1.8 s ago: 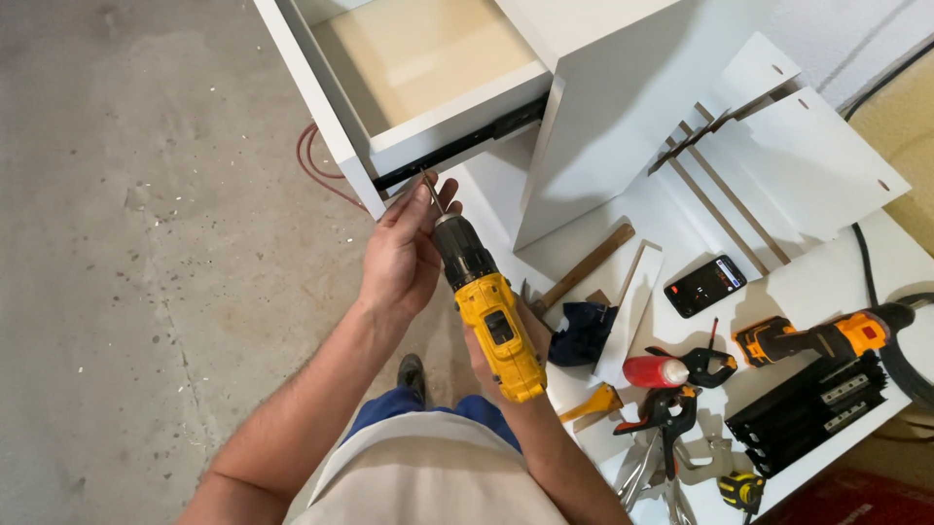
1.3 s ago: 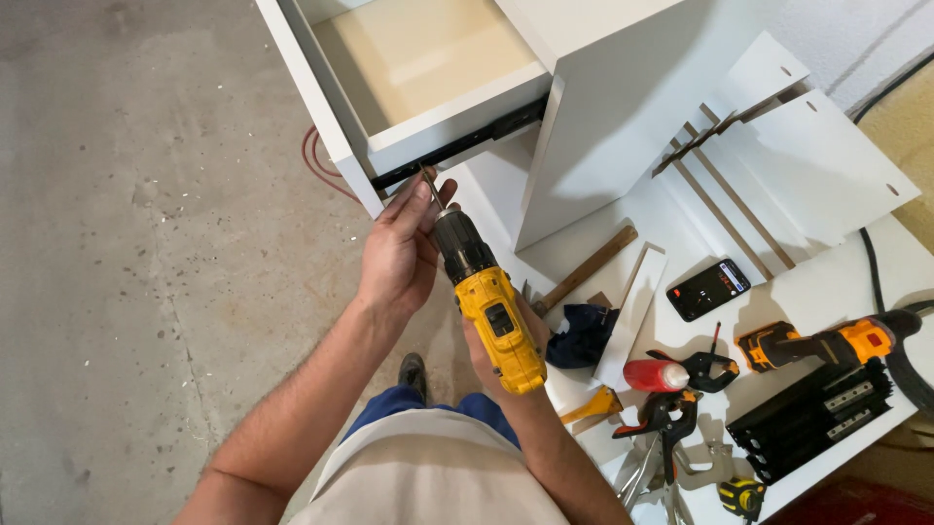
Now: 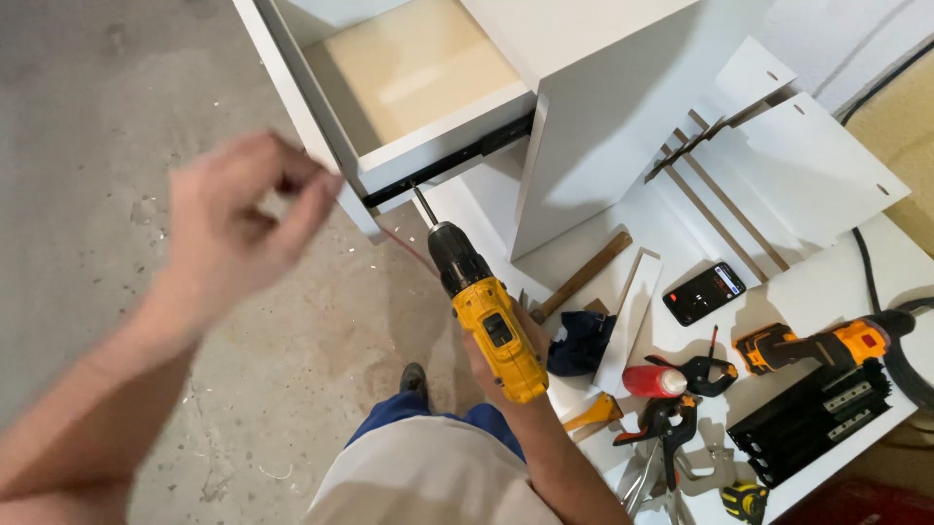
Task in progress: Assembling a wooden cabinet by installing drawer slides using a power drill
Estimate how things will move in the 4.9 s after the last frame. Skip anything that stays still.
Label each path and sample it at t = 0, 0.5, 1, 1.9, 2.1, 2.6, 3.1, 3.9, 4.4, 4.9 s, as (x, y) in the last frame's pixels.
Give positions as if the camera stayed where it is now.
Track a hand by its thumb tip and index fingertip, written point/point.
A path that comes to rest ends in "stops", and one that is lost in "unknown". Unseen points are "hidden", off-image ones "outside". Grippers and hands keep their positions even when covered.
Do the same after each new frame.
yellow and black cordless drill: (490, 319) (491, 320) (500, 317) (500, 315) (500, 313) (502, 305) (500, 305) (497, 307) (499, 299) (504, 305)
left hand: (360, 192)/(355, 188) (423, 167)/(382, 158) (429, 167)/(379, 157) (432, 163)/(380, 157) (436, 164)/(381, 159) (435, 165)/(380, 159) (434, 164)/(384, 163) (433, 136)/(397, 147) stops
right hand: (507, 301)/(512, 319) (475, 313)/(482, 333) (474, 298)/(483, 316) (491, 292)/(500, 303) (488, 295)/(498, 304) (464, 284)/(479, 292) (464, 294)/(482, 299) (467, 305)/(470, 290) (469, 301)/(475, 285) (460, 307)/(472, 293)

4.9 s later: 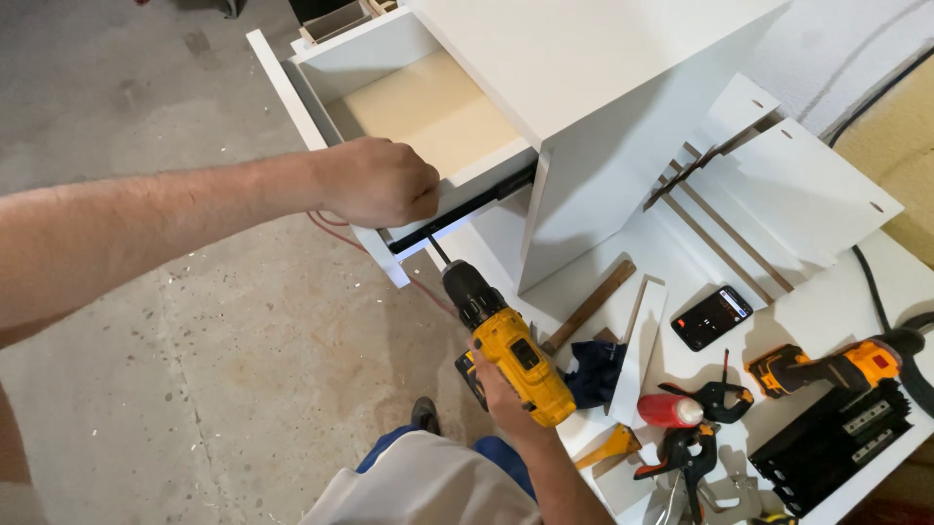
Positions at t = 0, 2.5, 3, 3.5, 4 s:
yellow and black cordless drill: (515, 349) hidden (358, 440) (109, 385) (183, 242)
small screw: hidden (430, 376) (284, 327) (156, 242) (229, 147)
left hand: (438, 199)/(402, 206) (428, 374)/(431, 373) (276, 327)/(284, 321) (137, 246)/(153, 247) (200, 198)/(221, 211)

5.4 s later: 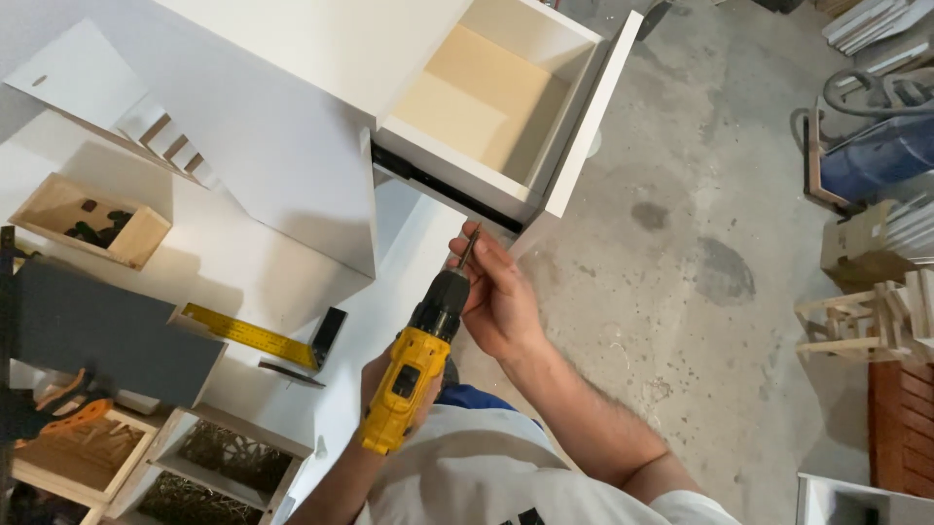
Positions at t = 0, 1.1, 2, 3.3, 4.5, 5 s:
yellow and black cordless drill: (410, 370) (401, 347) (409, 348) (414, 335) (392, 320) (401, 325)
left hand: (401, 340)/(416, 361) (398, 315)/(402, 327) (401, 321)/(407, 340) (446, 343)/(431, 336) (441, 331)/(451, 306) (446, 333)/(453, 334)
right hand: (477, 244)/(467, 230) (476, 236)/(471, 211) (506, 282)/(493, 274) (485, 221)/(506, 215) (503, 185)/(513, 196) (482, 201)/(487, 206)

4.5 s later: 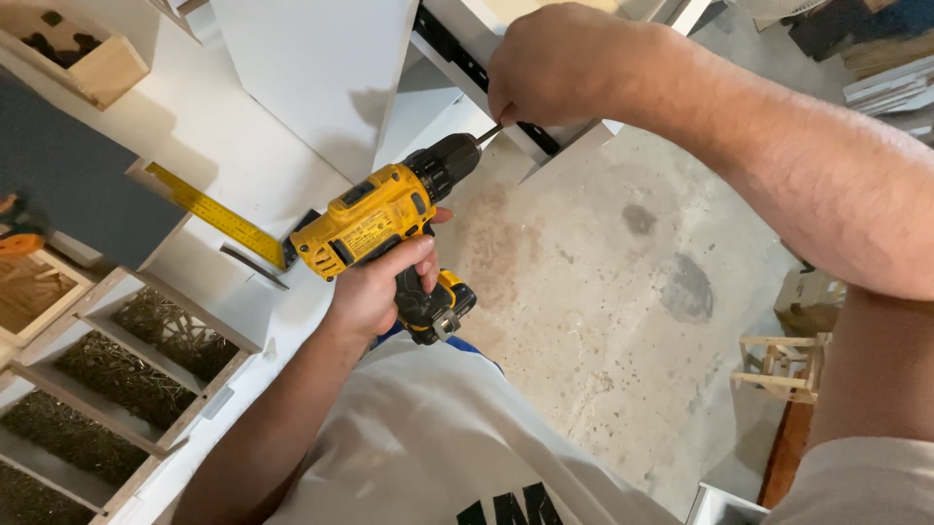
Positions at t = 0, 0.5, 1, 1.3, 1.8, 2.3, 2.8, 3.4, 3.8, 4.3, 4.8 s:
yellow and black cordless drill: (379, 213) (387, 222) (385, 219) (390, 222) (399, 240) (419, 266) (418, 287) (425, 281) stops
small screw: hidden hidden hidden (514, 114) (514, 120) (524, 132) (525, 137) (530, 138) (535, 137) stops
left hand: (430, 238)/(445, 216) (435, 242)/(441, 246) (434, 241)/(447, 226) (437, 240)/(426, 280) (438, 252)/(428, 284) (427, 261)/(434, 261) (432, 246)/(433, 276) (464, 291)/(453, 280) (454, 285)/(441, 266) (449, 287)/(439, 269) (451, 282)/(436, 279)
right hand: (536, 97)/(546, 108) (509, 109)/(511, 120) (512, 107)/(515, 121) (508, 77)/(509, 81) (538, 122)/(574, 105) (553, 131)/(571, 128) (514, 170)/(504, 144) (515, 168)/(519, 138) stops

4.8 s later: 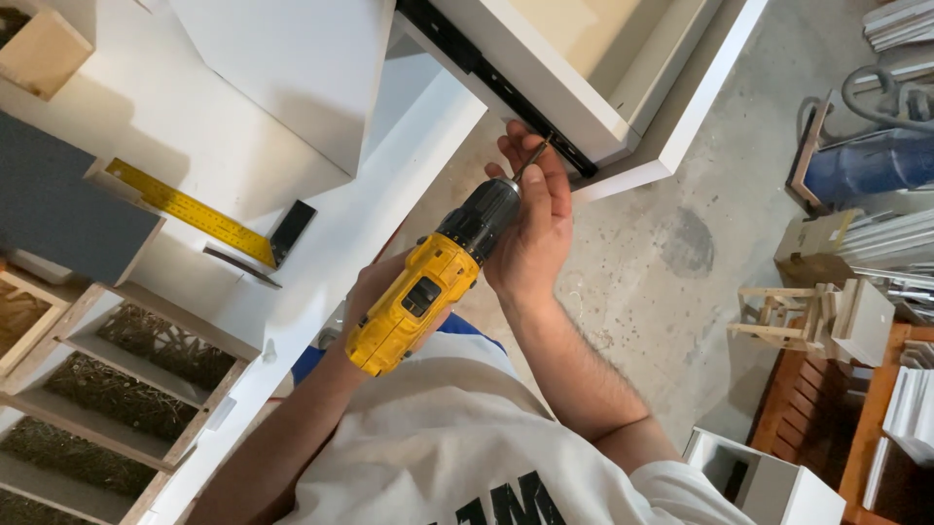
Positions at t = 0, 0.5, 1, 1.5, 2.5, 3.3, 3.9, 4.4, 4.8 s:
yellow and black cordless drill: (426, 289) (427, 287) (425, 287) (427, 289) (440, 294) (449, 304) (446, 296) stops
left hand: (453, 289)/(437, 287) (454, 283)/(440, 288) (454, 283)/(442, 290) (451, 288)/(441, 289) (458, 294)/(458, 275) (467, 304)/(458, 292) (473, 301)/(459, 275) (452, 276)/(460, 278) (455, 276)/(462, 283)
right hand: (528, 170)/(527, 138) (527, 169)/(524, 134) (525, 167)/(522, 134) (527, 166)/(523, 131) (559, 69)/(592, 98) (553, 82)/(602, 106) stops

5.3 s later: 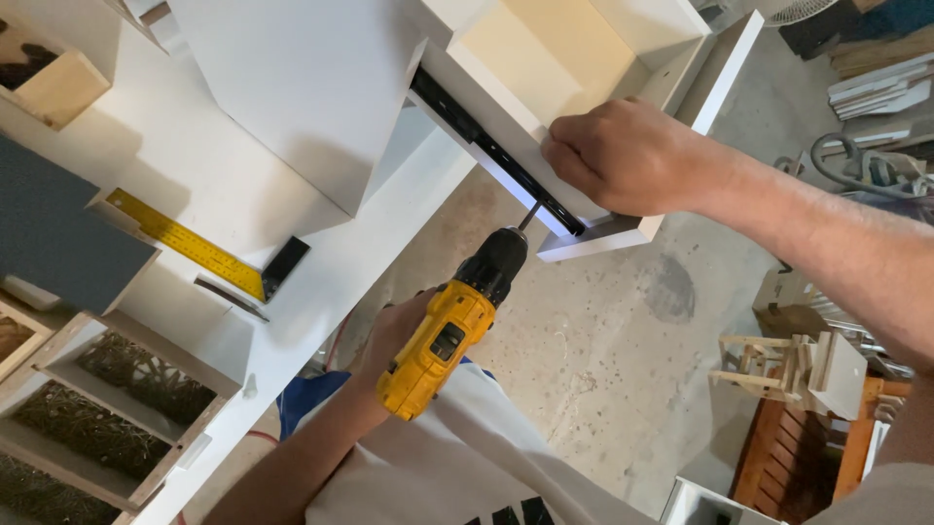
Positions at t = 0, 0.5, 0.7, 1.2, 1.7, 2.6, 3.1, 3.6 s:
left hand: (470, 338)/(462, 317) (476, 330)/(463, 318) (479, 326)/(475, 329) (447, 311)/(443, 335) (440, 305)/(440, 327) (465, 319)/(458, 326) (465, 331)/(451, 326) (426, 301)/(443, 321)
right hand: (550, 148)/(596, 169) (556, 153)/(590, 173) (550, 150)/(589, 177) (554, 148)/(592, 176) (554, 152)/(592, 179) (559, 146)/(592, 175) (556, 142)/(589, 169) (560, 211)/(545, 212)

